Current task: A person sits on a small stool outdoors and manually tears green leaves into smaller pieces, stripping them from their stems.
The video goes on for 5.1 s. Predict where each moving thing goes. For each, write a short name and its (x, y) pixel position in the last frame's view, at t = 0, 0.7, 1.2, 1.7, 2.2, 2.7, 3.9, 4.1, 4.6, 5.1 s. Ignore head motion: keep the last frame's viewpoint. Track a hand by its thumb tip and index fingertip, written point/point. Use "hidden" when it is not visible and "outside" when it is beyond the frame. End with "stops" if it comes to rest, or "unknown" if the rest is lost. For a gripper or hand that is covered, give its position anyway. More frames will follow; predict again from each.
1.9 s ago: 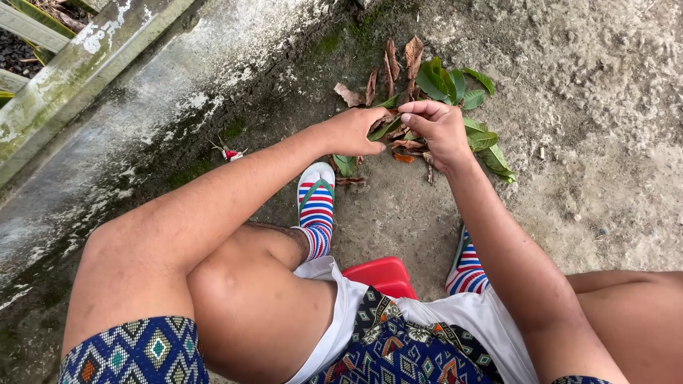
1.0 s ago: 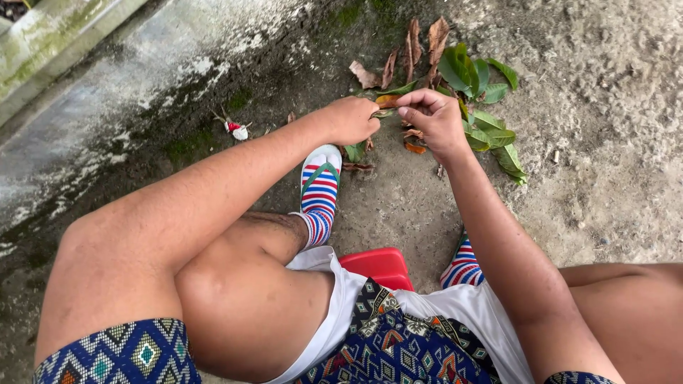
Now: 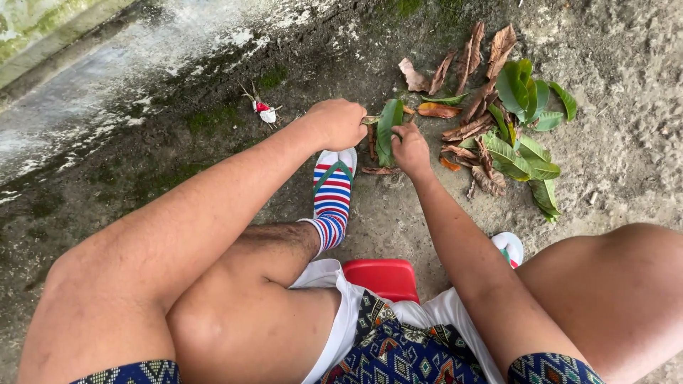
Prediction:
bunch of green and brown leaves: (369, 121) (424, 128) (489, 137) (470, 137) (462, 134) (463, 124) (474, 147) (478, 152) (463, 170) (494, 148)
broad green leaf: (390, 124) (453, 161) (534, 198) (519, 195) (501, 186) (508, 202) (514, 196) (519, 210) (507, 246) (522, 239)
left hand: (364, 128)/(350, 135) (418, 134)/(399, 139) (500, 166)/(467, 149) (462, 153)/(448, 150) (455, 148)/(446, 138) (477, 149)/(456, 136) (452, 159)/(450, 149) (458, 173)/(449, 164) (447, 180)/(429, 178) (513, 196)/(485, 170)
right hand: (392, 139)/(391, 132) (446, 164)/(470, 127) (485, 168)/(511, 166) (532, 152)/(533, 142) (509, 140)/(508, 143) (495, 159)/(505, 146) (494, 146)/(508, 132) (493, 156)/(508, 142) (490, 173)/(506, 164) (535, 142)/(549, 133)

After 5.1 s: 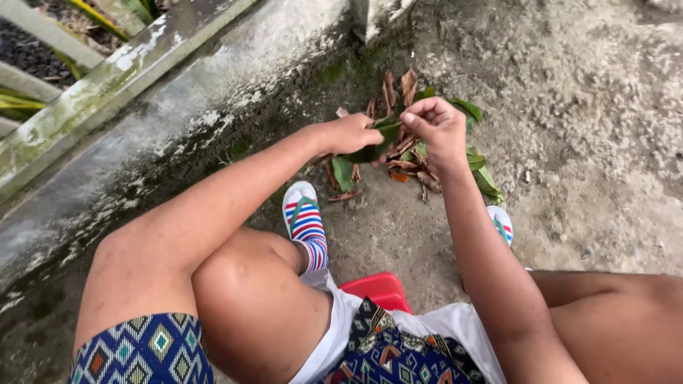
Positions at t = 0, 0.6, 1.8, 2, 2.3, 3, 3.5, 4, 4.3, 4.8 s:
bunch of green and brown leaves: (382, 128) (409, 131) (332, 135) (318, 138) (308, 140) (335, 132) (373, 125) (362, 139) (352, 118) (363, 132)
broad green leaf: (374, 146) (401, 148) hidden hidden hidden hidden hidden hidden hidden hidden
broad green leaf: (341, 173) (341, 173) (341, 173) (341, 173) (340, 166) (372, 149) (394, 129) (382, 154) (383, 146) (380, 143)
left hand: (400, 151)/(389, 149) (424, 119)/(418, 140) (331, 150)/(322, 158) (323, 151)/(312, 161) (313, 148)/(305, 162) (340, 144)/(335, 141) (377, 136)/(377, 122) (357, 153)/(362, 137) (367, 132)/(357, 133) (378, 155)/(364, 135)
right hand: (404, 116)/(412, 109) (434, 113)/(442, 109) (379, 186)/(377, 180) (351, 172)/(350, 166) (339, 178)/(345, 161) (376, 151)/(379, 152) (410, 133)/(407, 136) (411, 130)/(407, 128) (404, 123)/(402, 122) (389, 122)/(386, 123)

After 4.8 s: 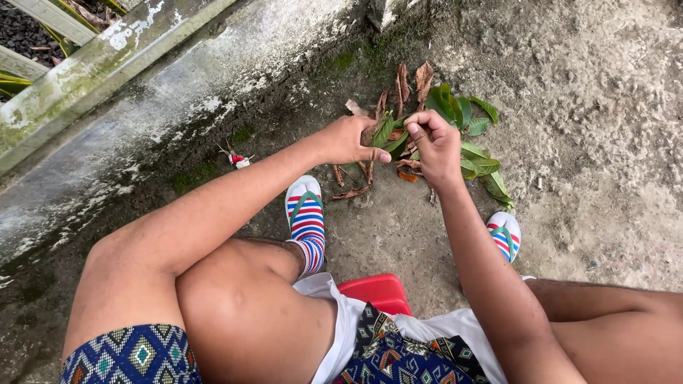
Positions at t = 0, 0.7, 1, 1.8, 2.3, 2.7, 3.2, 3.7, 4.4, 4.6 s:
bunch of green and brown leaves: (380, 132) (380, 143) (377, 147) (383, 148) (364, 152) (339, 154) (342, 147) (342, 148) (345, 146) (351, 144)
thin curled dry brown leaf: (370, 173) (370, 173) (370, 173) (370, 173) (370, 173) (370, 173) (370, 173) (372, 165) (384, 169) (396, 172)
left hand: (396, 159)/(379, 134) (378, 168)/(375, 158) (377, 171)/(370, 159) (374, 171)/(373, 180) (359, 170)/(343, 171) (334, 169)/(321, 168) (339, 164)/(327, 162) (338, 159)/(325, 165) (342, 160)/(330, 157) (347, 158)/(335, 157)
right hand: (409, 123)/(406, 124) (401, 126)/(396, 124) (390, 133)/(391, 125) (392, 132)/(394, 134) (384, 133)/(386, 134) (394, 156)/(392, 152) (380, 164)/(380, 161) (372, 153)/(377, 142) (385, 151)/(391, 138) (397, 153)/(397, 140)

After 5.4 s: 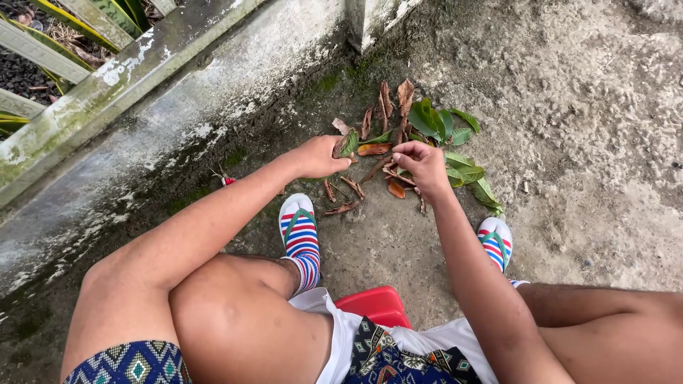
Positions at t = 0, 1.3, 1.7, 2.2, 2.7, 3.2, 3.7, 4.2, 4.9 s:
bunch of green and brown leaves: (346, 145) (350, 153) (350, 156) (349, 162) (350, 168) (352, 165) (345, 169) (326, 177) (314, 181)
left hand: (349, 169)/(344, 165) (355, 172)/(348, 157) (346, 178)/(349, 174) (344, 180)/(342, 179) (344, 185)/(341, 180) (347, 180)/(343, 186) (341, 187)/(330, 189) (320, 191)/(308, 192) (310, 188)/(298, 195)
right hand: (392, 157)/(394, 148) (365, 150)/(369, 141) (364, 150)/(368, 139) (362, 154)/(360, 144) (359, 157)/(359, 153) (359, 153)/(360, 152) (363, 149)/(362, 149) (379, 156)/(379, 154) (347, 216)/(345, 211)

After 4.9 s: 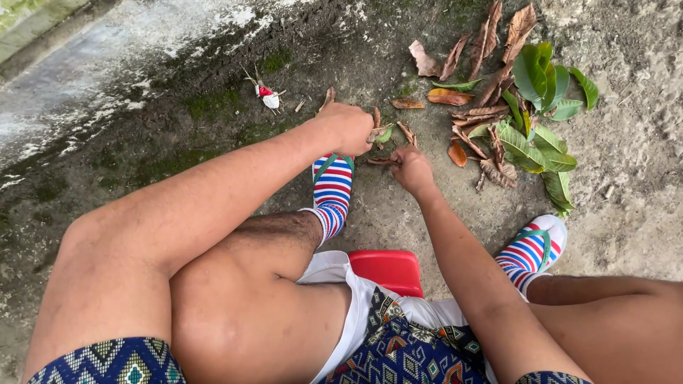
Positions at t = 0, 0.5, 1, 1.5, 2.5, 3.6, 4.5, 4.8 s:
bunch of green and brown leaves: (380, 133) (395, 122) (440, 108) (446, 102) (442, 103) (449, 122) (449, 136) (448, 135)
curled dry brown leaf: (382, 161) (415, 143) (463, 142) (469, 142) (486, 139) (474, 151) (469, 165) (466, 163)
left hand: (372, 141)/(355, 145) (384, 140)/(369, 134) (448, 142)/(410, 137) (451, 140)/(434, 100) (452, 144)/(434, 130) (448, 144)/(445, 117) (444, 177)/(445, 146) (434, 168)/(436, 149)
right hand: (394, 170)/(393, 162) (422, 151)/(422, 147) (461, 148)/(467, 143) (473, 143)/(478, 140) (505, 130)/(518, 122) (480, 133)/(483, 128) (484, 134)/(481, 140) (485, 133)/(480, 141)

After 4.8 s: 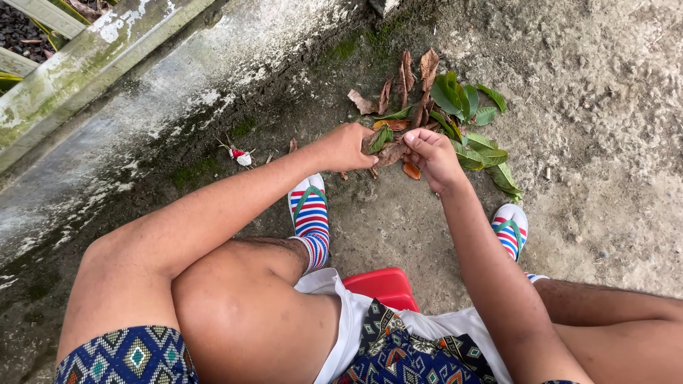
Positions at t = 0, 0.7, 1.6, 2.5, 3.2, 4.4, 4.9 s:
bunch of green and brown leaves: (378, 141) (377, 139) (373, 126) (378, 137) (374, 141) (401, 142) (421, 146)
left hand: (373, 167)/(374, 155) (369, 167)/(370, 158) (390, 151)/(381, 143) (395, 158)/(378, 136) (372, 162)/(372, 153) (395, 154)/(380, 160) (411, 163)/(390, 162)
right hand: (406, 134)/(405, 141) (419, 128)/(417, 135) (403, 134)/(403, 129) (396, 134)/(397, 129) (392, 134)/(393, 128) (465, 142)/(470, 132) (512, 168)/(507, 157)

